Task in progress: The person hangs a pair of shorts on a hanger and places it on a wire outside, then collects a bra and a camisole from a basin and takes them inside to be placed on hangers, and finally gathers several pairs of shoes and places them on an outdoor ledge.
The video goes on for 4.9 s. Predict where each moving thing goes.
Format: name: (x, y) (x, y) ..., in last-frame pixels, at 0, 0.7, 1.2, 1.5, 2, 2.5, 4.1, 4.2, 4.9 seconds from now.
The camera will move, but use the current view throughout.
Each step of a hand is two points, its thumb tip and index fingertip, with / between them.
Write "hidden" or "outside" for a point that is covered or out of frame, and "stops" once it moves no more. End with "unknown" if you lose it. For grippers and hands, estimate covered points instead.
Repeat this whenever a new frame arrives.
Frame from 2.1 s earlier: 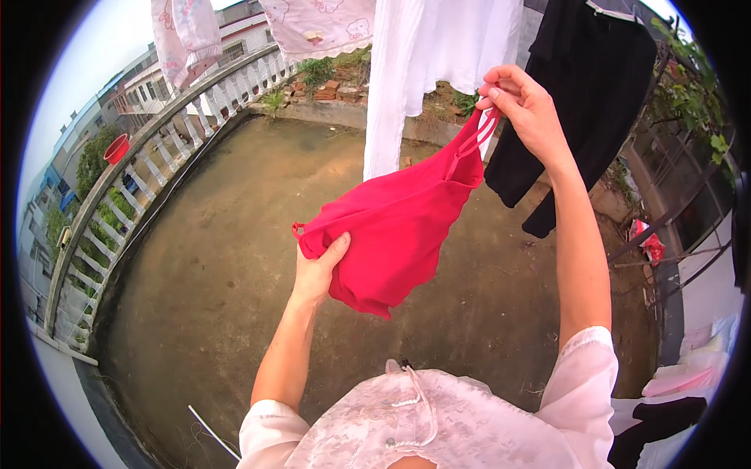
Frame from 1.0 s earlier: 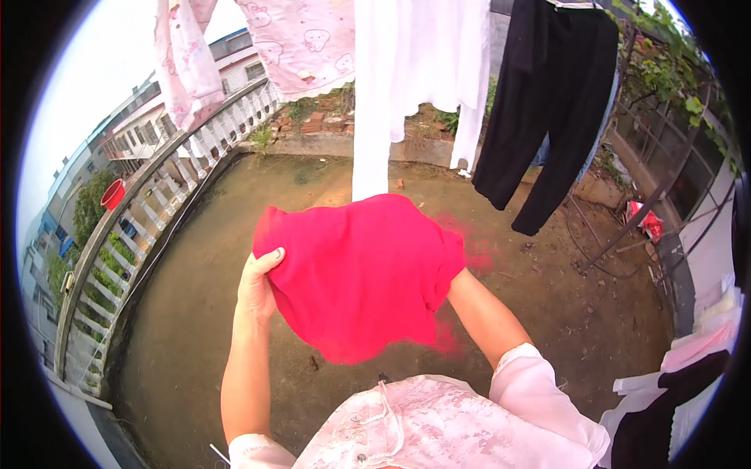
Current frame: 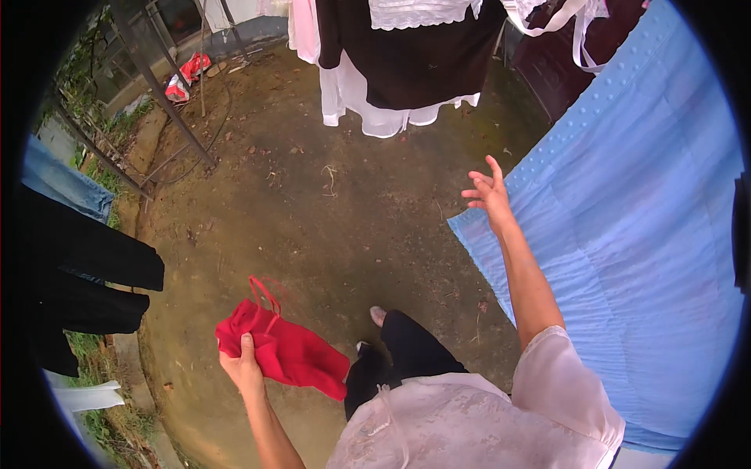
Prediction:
red camisole: (282, 348) (505, 188) (549, 160) (552, 109) (498, 47) (481, 22) outside stops
left hand: (249, 334)/(241, 323) (508, 187)/(500, 177) (560, 165)/(552, 152) (548, 95)/(543, 98) (486, 39)/(484, 41) (470, 16)/(469, 18) outside outside outside
right hand: (475, 180)/(484, 162) (671, 282)/(676, 282) (557, 171)/(546, 174) (565, 114)/(559, 115) (515, 47)/(503, 53) (488, 23)/(485, 22) outside outside outside

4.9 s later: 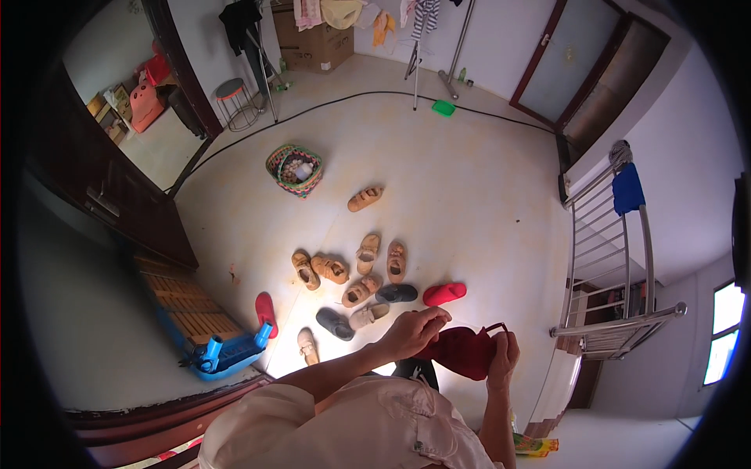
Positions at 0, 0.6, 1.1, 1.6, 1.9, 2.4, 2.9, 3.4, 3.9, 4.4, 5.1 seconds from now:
red camisole: (462, 351) (460, 194) (449, 105) (401, 57) (374, 52) (322, 37) (311, 24) (316, 55) (309, 46) (338, 38) (326, 42)
pale yellow underwear: (340, 12) (340, 12) (340, 12) (340, 12) (340, 12) (340, 12) (348, 17) (354, 30) (359, 35) (362, 38) (346, 38)
left hand: (442, 321)/(445, 319) (427, 188)/(429, 189) (426, 98)/(431, 94) (409, 54)/(393, 55) (368, 52)/(363, 57) (325, 31)/(324, 34) (329, 14)/(329, 12) (329, 41)/(330, 42) (323, 42)/(322, 44) (362, 28)/(354, 32) (356, 29)/(354, 36)
right hand: (504, 332)/(494, 341) (483, 169)/(481, 180) (460, 94)/(456, 96) (392, 51)/(389, 53) (359, 41)/(356, 44) (351, 4)/outside (349, 5)/(349, 7) (354, 4)/(352, 6) outside/(355, 1) outside outside

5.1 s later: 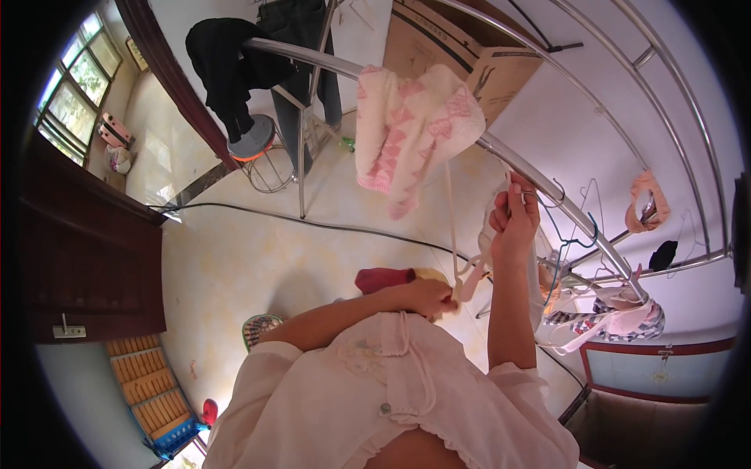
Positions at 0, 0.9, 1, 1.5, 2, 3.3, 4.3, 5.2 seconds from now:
red camisole: (383, 280) (376, 277) (370, 276) (347, 251) (363, 249) (425, 303) outside outside
white plastic hanger: (479, 217) (477, 208) (477, 202) (488, 215) (499, 230) (451, 261) (324, 440) outside
pale yellow underwear: (434, 285) (439, 299) (440, 292) (420, 254) (601, 282) (569, 238) (569, 238) hidden
left hand: (457, 310)/(446, 308) (437, 301)/(420, 300) (436, 295)/(428, 291) (408, 282)/(429, 274) (456, 241)/(467, 227) (481, 266)/(461, 268) outside/(309, 467) outside
right hand: (517, 185)/(511, 175) (518, 190)/(512, 178) (510, 192)/(504, 181) (441, 284)/(453, 235) (638, 256)/(644, 247) (529, 267)/(525, 257) (323, 419)/(322, 416) outside

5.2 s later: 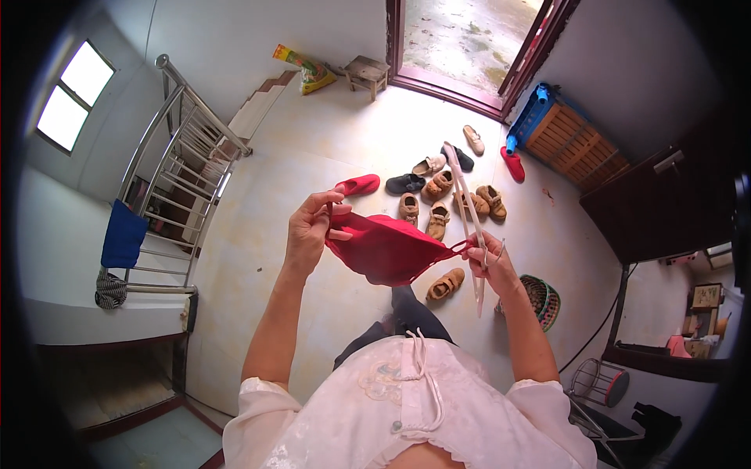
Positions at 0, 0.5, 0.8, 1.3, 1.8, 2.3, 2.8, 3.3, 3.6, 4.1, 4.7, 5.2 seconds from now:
red camisole: (388, 249) (409, 178) (405, 142) (394, 78) (413, 24) outside outside outside outside outside outside outside
white plastic hanger: (468, 223) (417, 149) (414, 118) (400, 71) (422, 18) outside outside outside outside outside outside outside
left hand: (326, 212)/(342, 195) (358, 122)/(355, 103) (375, 101)/(372, 83) (366, 61)/(369, 45) (393, 17)/(393, 2) outside outside outside outside outside outside outside
right hand: (471, 247)/(468, 244) (463, 171)/(466, 187) (456, 134)/(460, 149) (421, 75)/(421, 90) (439, 31)/(452, 31) (481, 4)/outside outside outside outside outside outside outside

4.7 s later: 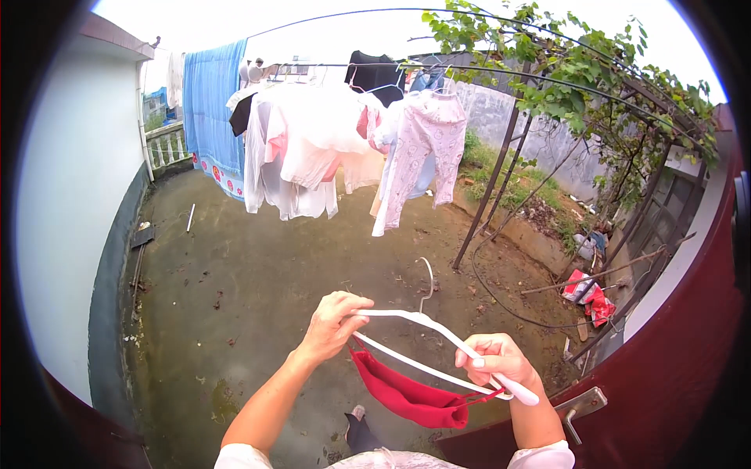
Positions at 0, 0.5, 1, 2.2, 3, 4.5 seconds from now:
red camisole: (411, 396) (432, 278) (487, 190) (503, 191) (506, 189) (504, 201)
white plastic hanger: (428, 340) (490, 224) (527, 122) (536, 123) (533, 125) (540, 130)
left hand: (364, 319)/(367, 304) (390, 242)/(393, 235) (392, 132)/(400, 114) (451, 170)/(456, 163) (442, 137)/(446, 123) (371, 97)/(371, 92)
right hand: (476, 363)/(461, 362) (514, 223)/(507, 223) (535, 112)/(532, 116) (550, 120)/(549, 124) (565, 138)/(567, 126) (582, 146)/(580, 133)

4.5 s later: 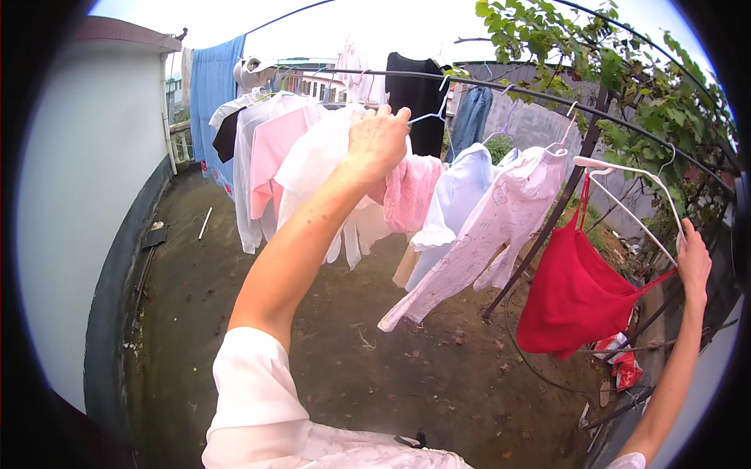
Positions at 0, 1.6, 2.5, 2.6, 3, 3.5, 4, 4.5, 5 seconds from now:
red camisole: (575, 295) (567, 352) (516, 297) (511, 284) (511, 207) (508, 194) (532, 180) (555, 162) (578, 156)
white plastic hanger: (640, 202) (629, 278) (533, 273) (530, 257) (518, 203) (521, 165) (555, 143) (576, 122) (605, 118)
left hand: (402, 130)/(404, 120) (541, 262)/(543, 253) (448, 162)/(444, 149) (451, 169)/(449, 157) (518, 226)/(513, 215) (507, 164)/(508, 167) (534, 128)/(537, 133) (556, 105)/(559, 108) (583, 95)/(587, 98)
right hand: (687, 240)/(688, 220) (663, 317)/(664, 312) (552, 292)/(547, 290) (545, 275)/(540, 273) (515, 209)/(514, 210) (524, 187)/(526, 186) (543, 200)/(552, 205) (556, 185)/(563, 188) (569, 176)/(581, 179)

